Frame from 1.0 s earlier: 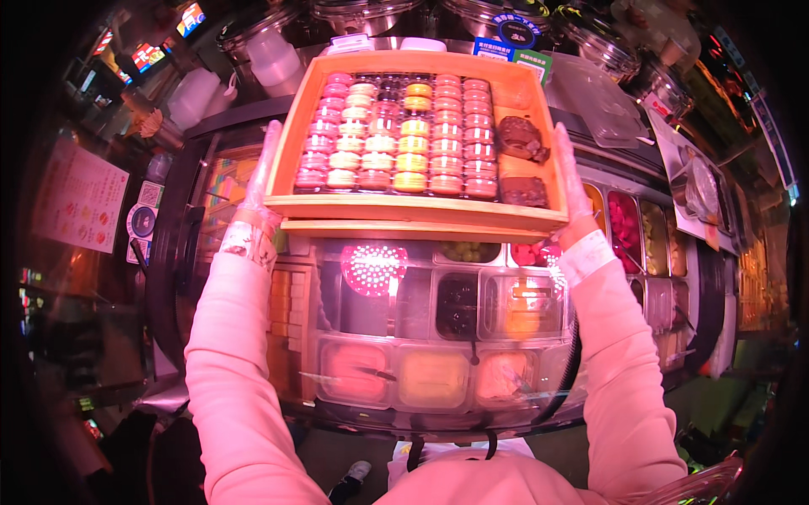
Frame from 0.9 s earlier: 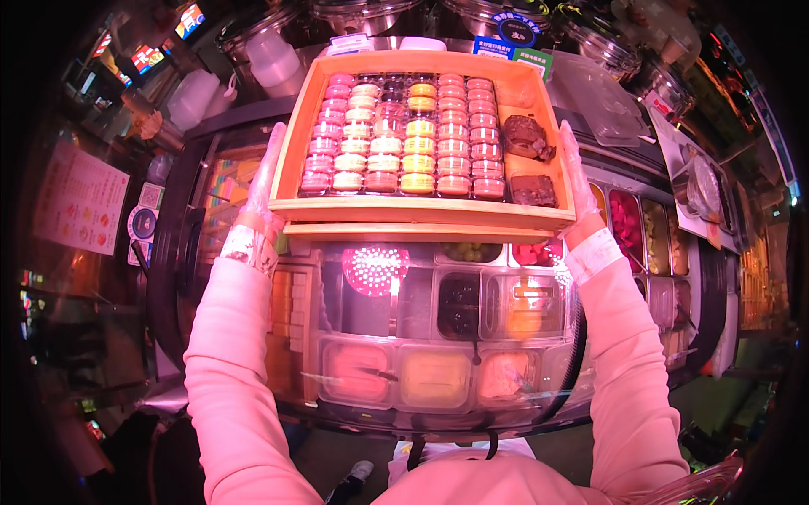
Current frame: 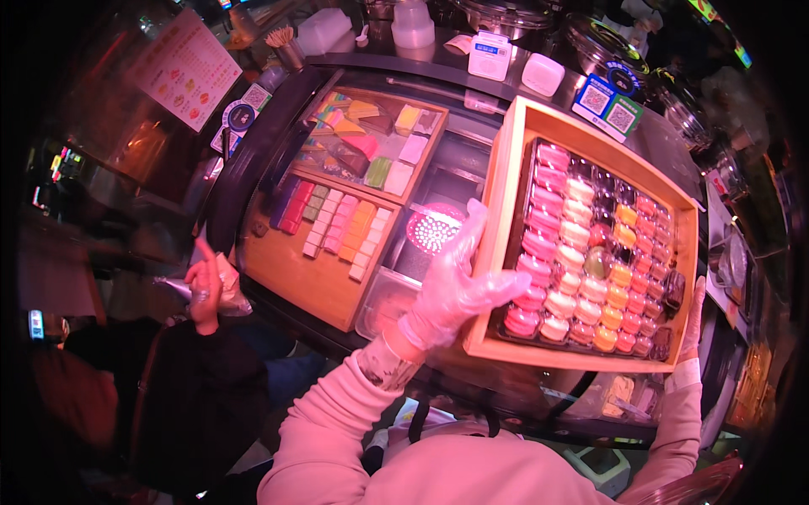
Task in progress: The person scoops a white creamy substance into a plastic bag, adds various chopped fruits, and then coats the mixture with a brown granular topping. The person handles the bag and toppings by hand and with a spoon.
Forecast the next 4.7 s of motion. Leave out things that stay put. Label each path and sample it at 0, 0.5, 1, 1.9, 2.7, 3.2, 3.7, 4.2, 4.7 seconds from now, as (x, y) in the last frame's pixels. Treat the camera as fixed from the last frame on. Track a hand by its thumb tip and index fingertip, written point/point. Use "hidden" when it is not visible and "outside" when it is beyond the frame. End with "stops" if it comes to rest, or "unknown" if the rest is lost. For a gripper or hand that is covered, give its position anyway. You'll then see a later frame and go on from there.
wooden tray of macarons: (594, 246) (655, 374) (612, 441) (576, 472) (577, 472) (576, 480) (600, 455) (519, 373) (424, 247)
sliding glass freezer lid: (411, 227) (411, 227) (411, 227) (452, 224) (570, 294) (612, 313) (648, 320) hidden hidden
left hand: (522, 280)/(493, 213) (582, 420)/(573, 364) (504, 452)/(518, 448) (300, 135)/(289, 138) (481, 190)/(452, 192) (575, 243)/(554, 243) (554, 316)/(563, 311) (347, 405)/(399, 399) (320, 344)/(359, 331)
right hand: (701, 284)/(674, 269) (740, 337)/(725, 323) (712, 396)/(699, 387) (667, 460)/(652, 455) (661, 467)/(653, 460) (664, 474)/(653, 466) (710, 417)/(697, 407) (635, 225)/(623, 222) (482, 116)/(487, 133)

